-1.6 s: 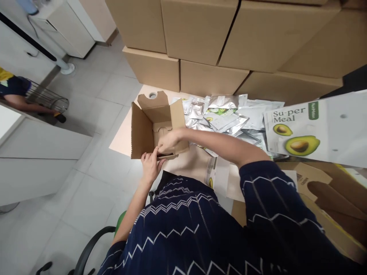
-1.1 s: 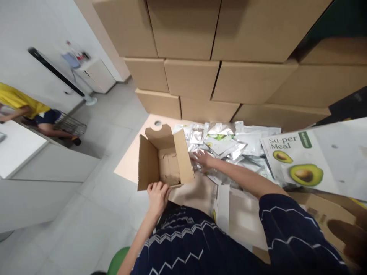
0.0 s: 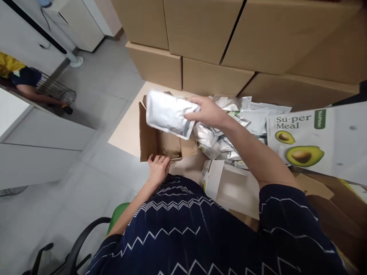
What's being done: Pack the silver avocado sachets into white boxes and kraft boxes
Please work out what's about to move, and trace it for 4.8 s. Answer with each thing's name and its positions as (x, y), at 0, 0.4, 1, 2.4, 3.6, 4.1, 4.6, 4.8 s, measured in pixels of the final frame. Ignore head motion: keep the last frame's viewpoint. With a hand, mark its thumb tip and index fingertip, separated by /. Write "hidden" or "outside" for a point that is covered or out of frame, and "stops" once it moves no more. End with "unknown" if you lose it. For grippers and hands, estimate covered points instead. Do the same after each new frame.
open kraft box: (165, 137) (165, 129) (166, 127) (166, 127) (166, 125) (166, 125) stops
silver avocado sachet: (171, 114) (169, 149) hidden (173, 156) (173, 156) hidden hidden hidden
silver avocado sachet: (222, 123) (222, 123) (222, 123) (223, 122) (166, 146) (169, 149) (173, 152) (172, 153)
left hand: (171, 160)/(171, 159) (172, 160)/(172, 159) (170, 161)/(169, 156) (171, 160)/(169, 157) (171, 161)/(170, 158) (171, 160)/(166, 154) (172, 159)/(167, 151) (172, 159)/(167, 151)
right hand: (185, 116)/(181, 108) (163, 148)/(160, 148) unknown

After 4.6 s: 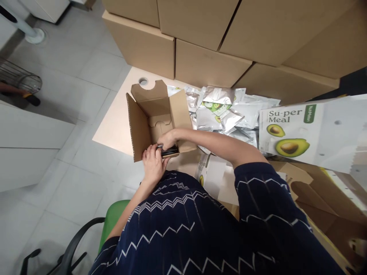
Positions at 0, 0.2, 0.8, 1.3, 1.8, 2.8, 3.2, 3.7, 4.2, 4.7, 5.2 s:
silver avocado sachet: (208, 118) (208, 118) (208, 118) (216, 70) (155, 134) (167, 145) (168, 143) (168, 143) (168, 143) (168, 143) hidden
silver avocado sachet: hidden hidden hidden hidden hidden hidden hidden (204, 125) (205, 126) (226, 76) (162, 138)
right hand: (164, 150)/(165, 151) (177, 122)/(174, 123) (213, 126)/(207, 119) (232, 82)/(222, 79) (161, 130)/(158, 132) (163, 149)/(165, 148) (181, 110)/(178, 113) (203, 140)/(198, 127) (209, 133)/(203, 126) (242, 73)/(227, 76) (152, 134)/(152, 133)

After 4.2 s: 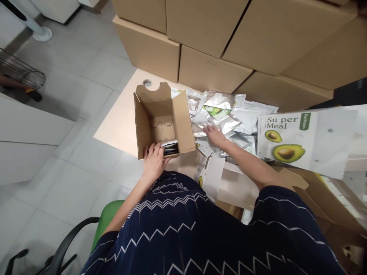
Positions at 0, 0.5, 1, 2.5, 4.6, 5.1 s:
silver avocado sachet: (205, 128) (228, 81) (163, 138) (168, 146) hidden hidden
left hand: (168, 156)/(165, 148) (168, 156)/(166, 148) (168, 156)/(166, 150) (157, 149)/(159, 137) (162, 149)/(164, 146) (161, 147)/(161, 142)
right hand: (210, 135)/(204, 129) (244, 79)/(229, 81) (154, 133)/(154, 133) (161, 153)/(163, 149) unknown

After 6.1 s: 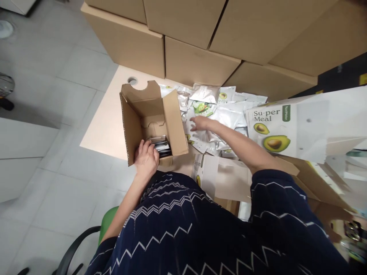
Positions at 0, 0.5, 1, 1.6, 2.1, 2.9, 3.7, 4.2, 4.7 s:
silver avocado sachet: (195, 124) (193, 121) (207, 91) (148, 125) (153, 135) (159, 141) (158, 136) stops
green spouted avocado pouch: (202, 108) (202, 108) (202, 108) (202, 108) (202, 108) (202, 108) (202, 108) (195, 109) (185, 109)
right hand: (191, 131)/(190, 121) (199, 127)/(197, 122) (214, 100)/(216, 96) (148, 124)/(145, 121) (148, 134)/(143, 131) (154, 140)/(152, 138) (195, 122)/(194, 112) (194, 111)/(200, 106) unknown

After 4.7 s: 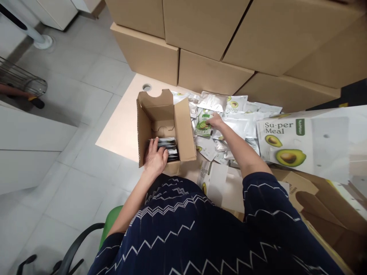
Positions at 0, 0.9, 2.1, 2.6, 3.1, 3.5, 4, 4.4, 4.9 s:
green spouted avocado pouch: (196, 116) (163, 116) (166, 140) (166, 140) (166, 140) (166, 140) (166, 140) hidden hidden
silver spouted pouch: hidden hidden (205, 121) (205, 121) (206, 116) (206, 98) (158, 122) (159, 131) (161, 134)
left hand: (166, 151)/(166, 150) (166, 151)/(166, 150) (168, 150)/(167, 149) (168, 150)/(166, 150) (168, 150)/(167, 150) (168, 151)/(167, 150) (168, 151)/(167, 151) (168, 151)/(167, 151) (167, 149)/(162, 142)

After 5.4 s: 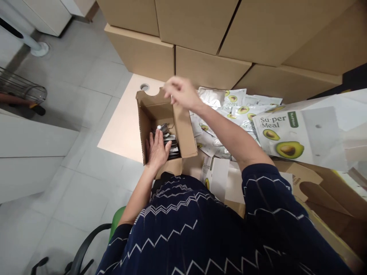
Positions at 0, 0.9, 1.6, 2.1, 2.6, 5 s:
silver avocado sachet: hidden (195, 122) (164, 94) (159, 121) (157, 124) (161, 123)
left hand: (170, 142)/(163, 130) (170, 142)/(166, 133) (170, 143)/(167, 134) (170, 142)/(166, 134) (171, 139)/(161, 127) (172, 134)/(161, 122)
right hand: (164, 91)/(162, 94) (190, 128)/(191, 124) (182, 92)/(174, 94) (162, 118)/(157, 118) (163, 125)/(158, 125) unknown

